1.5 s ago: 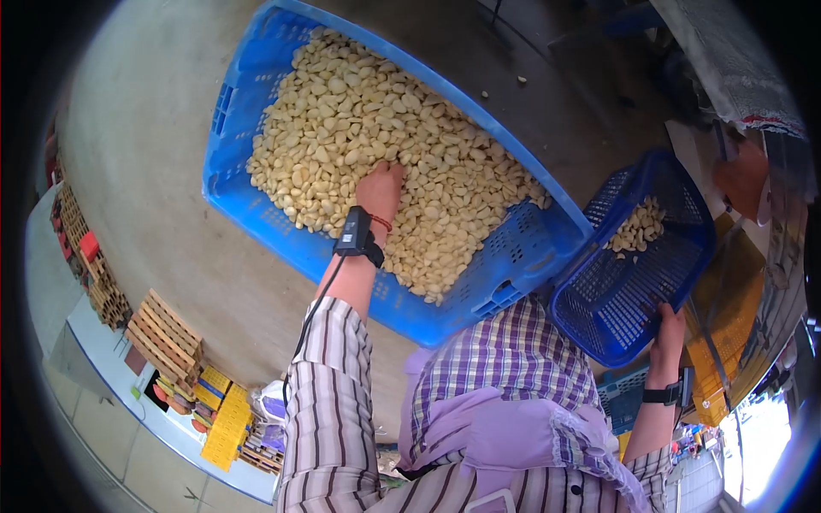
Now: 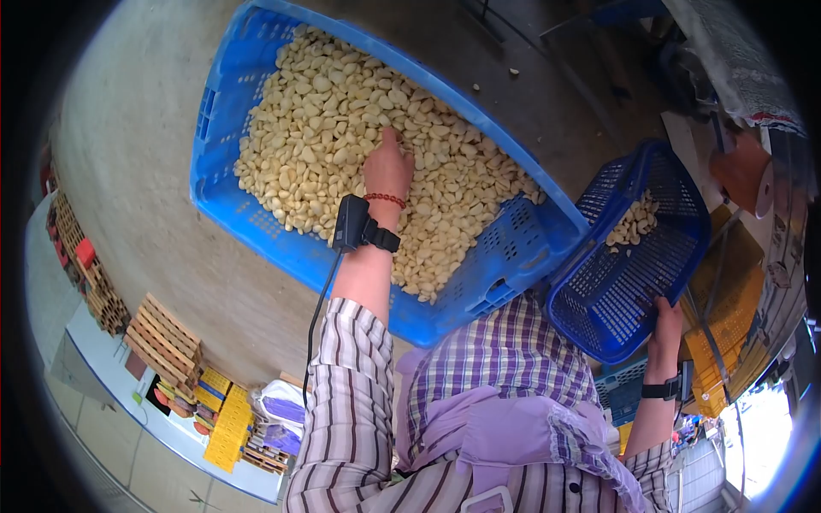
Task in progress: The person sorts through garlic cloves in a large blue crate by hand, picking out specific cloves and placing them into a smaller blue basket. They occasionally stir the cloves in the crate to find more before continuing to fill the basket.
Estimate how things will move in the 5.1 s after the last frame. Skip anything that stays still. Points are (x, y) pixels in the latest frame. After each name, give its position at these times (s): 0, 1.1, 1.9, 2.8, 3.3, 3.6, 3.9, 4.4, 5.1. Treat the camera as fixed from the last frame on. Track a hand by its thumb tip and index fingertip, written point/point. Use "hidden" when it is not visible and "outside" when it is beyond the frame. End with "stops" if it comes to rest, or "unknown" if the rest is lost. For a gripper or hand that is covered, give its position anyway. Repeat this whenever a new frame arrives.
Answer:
left hand: (407, 150)/(401, 152) (390, 167)/(379, 149) (427, 161)/(422, 159) (353, 154)/(341, 152) (311, 183)/(289, 177) (410, 216)/(391, 199) (366, 168)/(349, 161) (309, 163)/(312, 153) (363, 198)/(350, 198)

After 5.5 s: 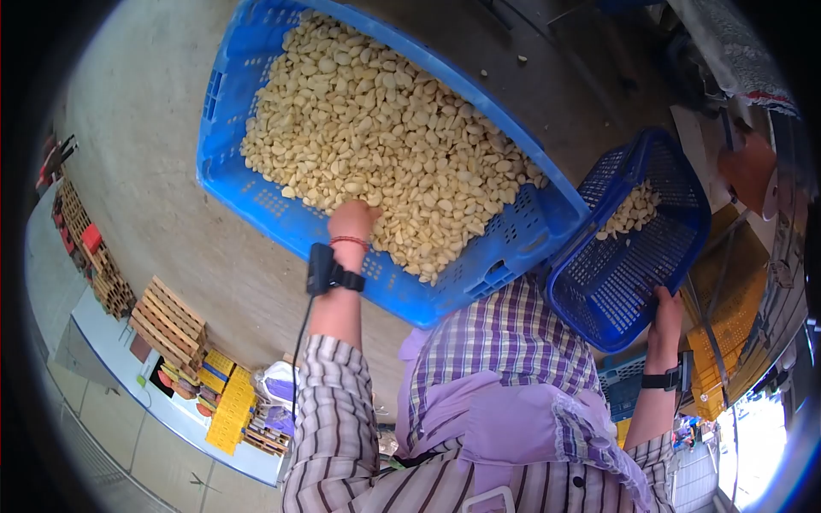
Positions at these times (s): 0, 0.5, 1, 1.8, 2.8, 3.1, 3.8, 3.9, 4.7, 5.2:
handful of peeled garlic cloves: hidden (321, 207) hidden hidden hidden hidden hidden (374, 214) (397, 201) (622, 266)
left hand: (371, 205)/(361, 212) (295, 210)/(310, 200) (395, 207)/(389, 205) (358, 176)/(361, 187) (398, 200)/(392, 199) (392, 205)/(386, 201) (390, 196)/(391, 200) (369, 194)/(376, 195) (388, 189)/(394, 180) (590, 276)/(596, 235)

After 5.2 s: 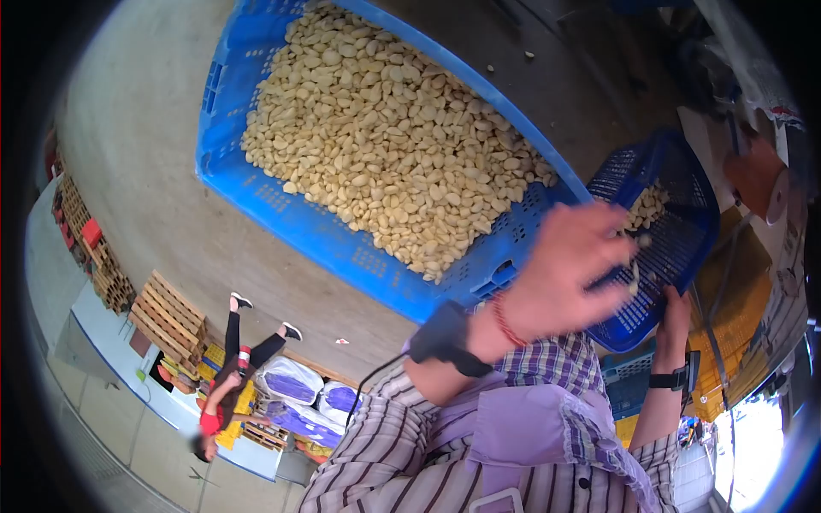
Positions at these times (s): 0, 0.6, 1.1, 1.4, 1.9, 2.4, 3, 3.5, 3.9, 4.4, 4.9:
large peeled garlic clove: hidden hidden hidden (434, 184) (522, 228) (623, 290) (596, 261) stops
left hand: (603, 281)/(611, 240) (402, 181)/(391, 179) (440, 182)/(428, 177) (447, 184)/(451, 182) (484, 202)/(489, 188) (621, 300)/(628, 270) (361, 116)/(345, 114) (441, 237)/(439, 226) (366, 144)/(345, 145) (478, 201)/(470, 193) (325, 163)/(306, 165)

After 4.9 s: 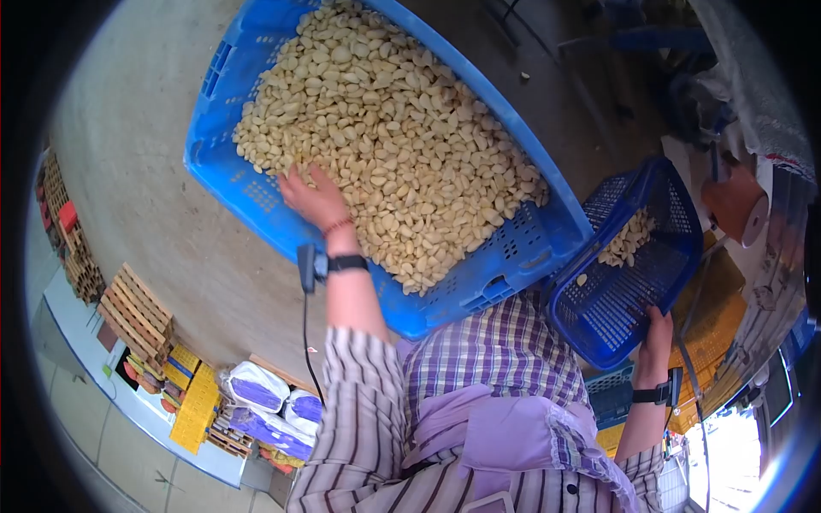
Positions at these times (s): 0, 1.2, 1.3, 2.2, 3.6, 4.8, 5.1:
left hand: (323, 164)/(303, 164) (367, 160)/(351, 162) (371, 160)/(357, 160) (446, 261)/(435, 247) (413, 212)/(401, 207) (501, 182)/(496, 150) (307, 87)/(299, 87)

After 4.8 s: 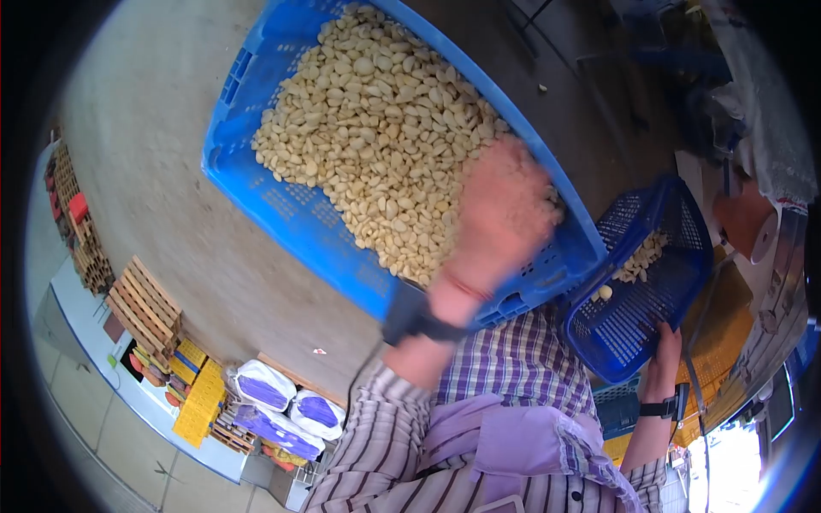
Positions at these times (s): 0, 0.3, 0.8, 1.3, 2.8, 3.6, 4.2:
left hand: (526, 209)/(522, 177) (329, 97)/(321, 96) (437, 223)/(429, 215) (360, 134)/(358, 135) (359, 224)/(376, 207) (317, 106)/(304, 105) (324, 101)/(317, 106)

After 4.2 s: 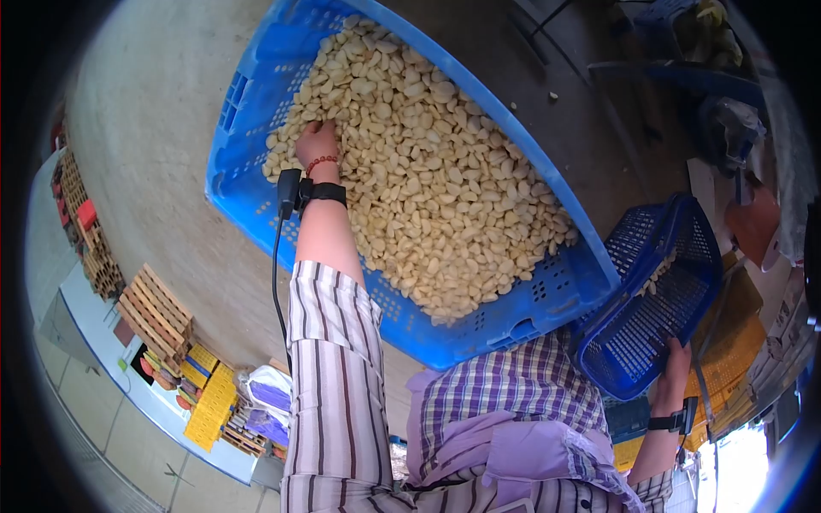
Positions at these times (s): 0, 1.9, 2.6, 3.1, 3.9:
left hand: (330, 118)/(323, 123) (420, 182)/(405, 163) (539, 288)/(549, 260) (332, 75)/(324, 67) (386, 243)/(381, 212)

